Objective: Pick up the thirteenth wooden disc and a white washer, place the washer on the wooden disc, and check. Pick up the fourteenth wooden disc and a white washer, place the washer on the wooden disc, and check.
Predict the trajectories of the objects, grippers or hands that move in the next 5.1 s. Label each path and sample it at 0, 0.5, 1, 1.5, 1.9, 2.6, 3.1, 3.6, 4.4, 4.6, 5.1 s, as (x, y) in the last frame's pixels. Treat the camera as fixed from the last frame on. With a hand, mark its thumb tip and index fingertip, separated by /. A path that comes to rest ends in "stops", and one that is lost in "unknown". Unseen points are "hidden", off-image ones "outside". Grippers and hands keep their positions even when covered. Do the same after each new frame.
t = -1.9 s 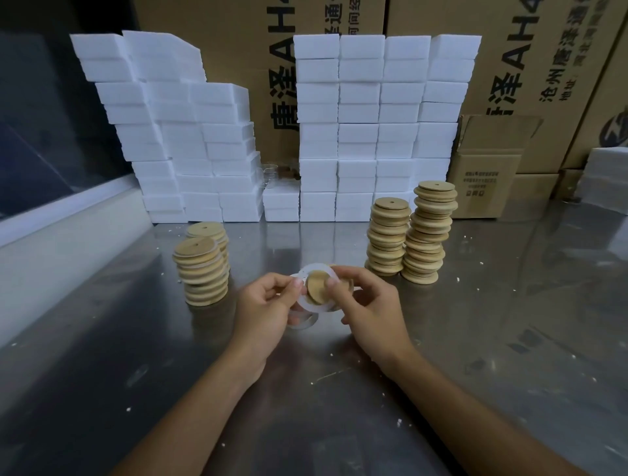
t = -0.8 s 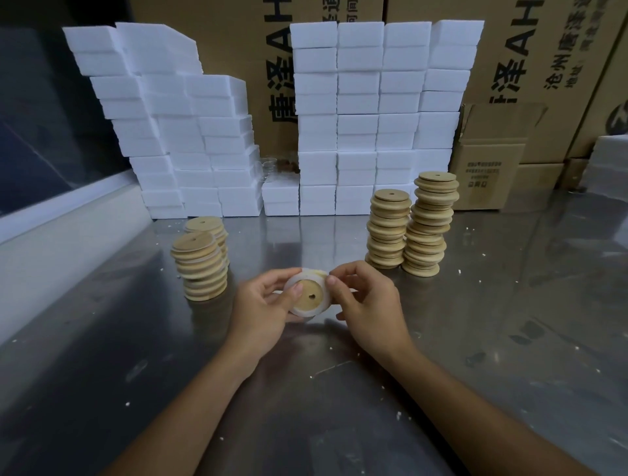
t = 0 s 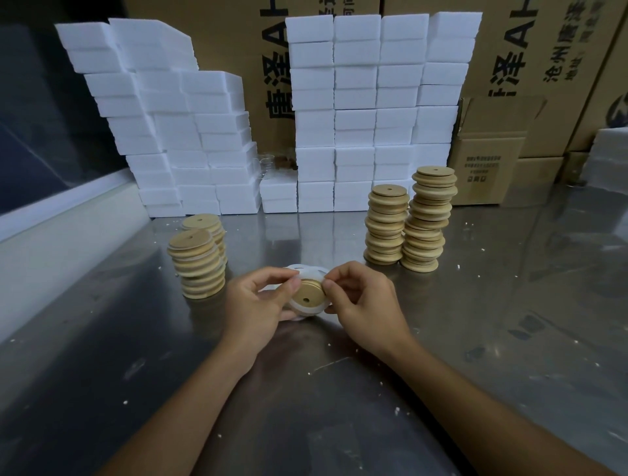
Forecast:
wooden disc with center hole: (308, 296) (306, 296) (304, 295) (307, 294) (306, 293) (296, 295) (296, 293) (302, 299) (301, 289) stops
white ring washer: (308, 298) (304, 301) (304, 300) (307, 297) (306, 296) (296, 297) (295, 295) (302, 301) (301, 290) stops
left hand: (297, 281)/(297, 277) (293, 283)/(292, 285) (288, 287)/(283, 293) (290, 295)/(285, 285) (290, 296)/(281, 283) (301, 282)/(301, 276) (298, 283)/(300, 268) (310, 304)/(312, 288) (304, 296)/(303, 281) (304, 293)/(303, 276) (302, 296)/(300, 275)
right hand: (326, 283)/(325, 286) (324, 290)/(322, 290) (322, 288)/(324, 291) (325, 297)/(328, 300) (326, 289)/(325, 291) (315, 288)/(318, 291) (318, 292)/(320, 297) (323, 291)/(321, 289) (323, 288)/(321, 283) (324, 281)/(325, 278) (328, 285)/(326, 286)

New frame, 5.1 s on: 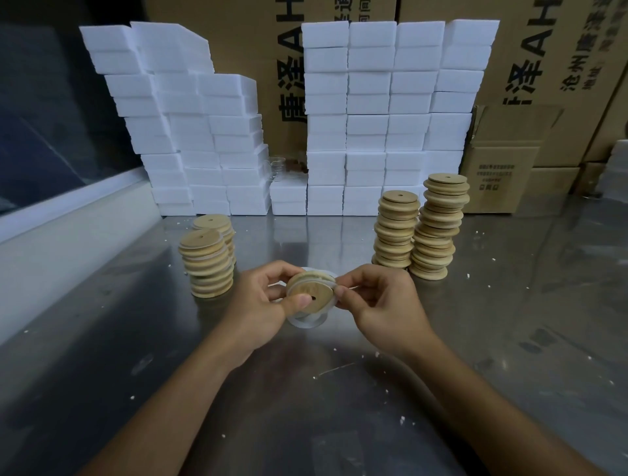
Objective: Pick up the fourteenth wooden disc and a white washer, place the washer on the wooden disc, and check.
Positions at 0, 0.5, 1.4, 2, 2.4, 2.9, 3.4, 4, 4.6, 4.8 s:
wooden disc with center hole: (311, 292) (309, 292) (315, 298) (320, 297) (312, 288) (320, 280) (243, 282) (221, 291) stops
white ring washer: (311, 295) (309, 295) (314, 300) (320, 299) (312, 289) (320, 281) hidden hidden (219, 291) (219, 291)
left hand: (310, 299)/(308, 278) (306, 297)/(304, 279) (315, 305)/(316, 281) (324, 304)/(319, 281) (317, 296)/(310, 279) (337, 305)/(313, 255) (266, 283)/(237, 286) (237, 288)/(201, 298) (276, 293)/(259, 304) (280, 295)/(264, 306)
right hand: (336, 290)/(334, 290) (333, 289)/(331, 289) (337, 292)/(332, 291) (340, 294)/(342, 298) (333, 300)/(334, 302) (341, 286)/(340, 290) (345, 281)/(346, 289) (391, 266)/(388, 269) (428, 241)/(474, 235) (426, 226)/(469, 215)

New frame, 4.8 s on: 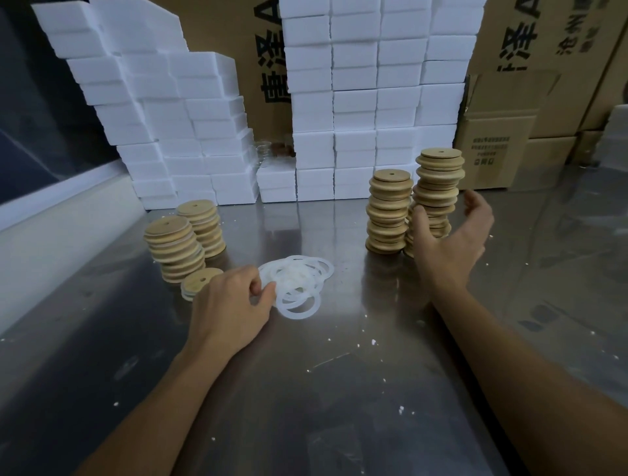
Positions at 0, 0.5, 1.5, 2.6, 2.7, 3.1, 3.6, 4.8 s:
wooden disc with center hole: (441, 157) (441, 157) (394, 237) (347, 284) (349, 281) (363, 270) (344, 284) (326, 293)
white ring washer: hidden hidden hidden hidden (292, 282) (304, 282) (326, 289) (326, 297)
left hand: (270, 286)/(253, 299) (276, 285)/(256, 301) (295, 300)/(279, 292) (288, 289)/(289, 300) (281, 277)/(284, 288) (285, 272)/(299, 261) (310, 273)/(315, 271) (313, 280)/(316, 274)
right hand: (421, 205)/(465, 191) (422, 159)/(463, 138) (371, 248)/(395, 214) (331, 305)/(341, 261) (330, 301)/(344, 258) (345, 294)/(353, 251) (330, 270)/(332, 260) (334, 279)/(334, 278)

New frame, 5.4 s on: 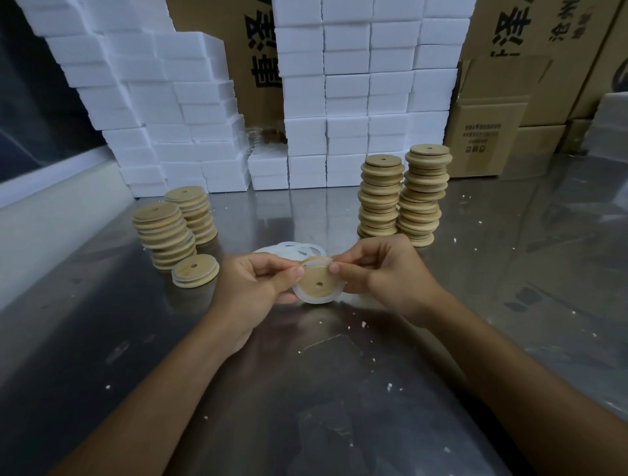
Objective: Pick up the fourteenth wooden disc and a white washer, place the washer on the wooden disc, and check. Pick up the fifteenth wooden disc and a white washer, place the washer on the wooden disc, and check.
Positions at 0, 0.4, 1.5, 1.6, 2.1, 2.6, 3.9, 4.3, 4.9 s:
wooden disc with center hole: (319, 279) (319, 279) (319, 283) (318, 283) (315, 281) (312, 272) (311, 264) (313, 267) (312, 261)
white ring washer: (318, 282) (318, 281) (319, 286) (318, 285) (314, 286) (310, 278) (310, 270) (313, 272) (312, 266)
left hand: (301, 272)/(300, 269) (304, 272)/(303, 267) (300, 276)/(301, 271) (299, 275)/(301, 270) (312, 275)/(310, 266) (297, 266)/(297, 265) (298, 260)/(293, 254) stops

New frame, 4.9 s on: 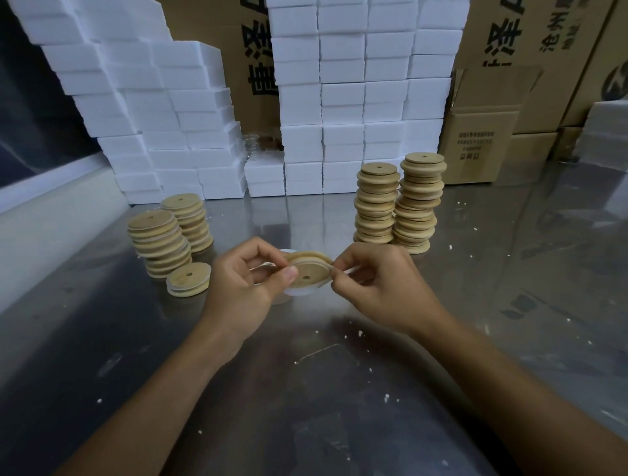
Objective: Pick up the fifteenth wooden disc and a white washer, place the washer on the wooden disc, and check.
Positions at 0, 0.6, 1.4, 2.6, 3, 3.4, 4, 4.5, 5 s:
left hand: (293, 270)/(287, 268) (307, 265)/(301, 261) (299, 271)/(289, 273) (299, 271)/(298, 262) (302, 271)/(297, 261) (307, 274)/(313, 264) (304, 274)/(301, 267) (289, 260)/(279, 256) (289, 265)/(286, 264)
right hand: (332, 274)/(332, 277) (317, 269)/(321, 263) (329, 270)/(327, 270) (328, 274)/(326, 273) (325, 263)/(323, 262) (322, 271)/(318, 269) (325, 271)/(326, 273) (324, 268)/(325, 272) (325, 260)/(329, 255)

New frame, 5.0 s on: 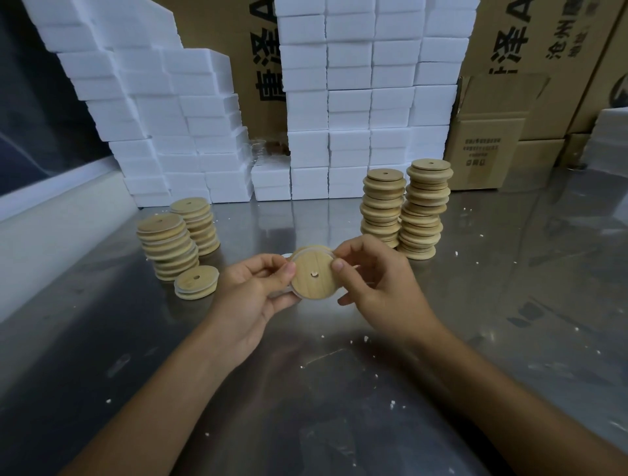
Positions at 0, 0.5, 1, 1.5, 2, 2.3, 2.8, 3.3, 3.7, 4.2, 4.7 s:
wooden disc with center hole: (315, 272) (328, 268) (308, 266) (285, 264) (197, 274) (194, 274) stops
white ring washer: (315, 272) (327, 269) (308, 267) (285, 266) (197, 277) (194, 277) stops
wooden disc with center hole: (431, 169) (431, 169) (431, 169) (431, 169) (431, 169) (431, 169) (431, 169) (430, 169) (434, 175) (375, 241) (370, 257)
left hand: (297, 269)/(293, 269) (308, 270)/(300, 273) (294, 261)/(280, 265) (311, 277)/(277, 251) (216, 269)/(178, 284) (220, 274)/(174, 280) (261, 275)/(249, 268) (294, 295)/(288, 284) (297, 299)/(288, 284) (296, 302)/(279, 299) (273, 295)/(272, 286)
right hand: (332, 266)/(336, 260) (337, 261)/(331, 248) (316, 278)/(327, 254) (326, 269)/(327, 272) (360, 257)/(358, 265) (362, 256)/(358, 260) (423, 193)/(458, 164) (418, 177)/(429, 158) (439, 187)/(431, 164) (365, 244)/(370, 239) (357, 261)/(362, 254)

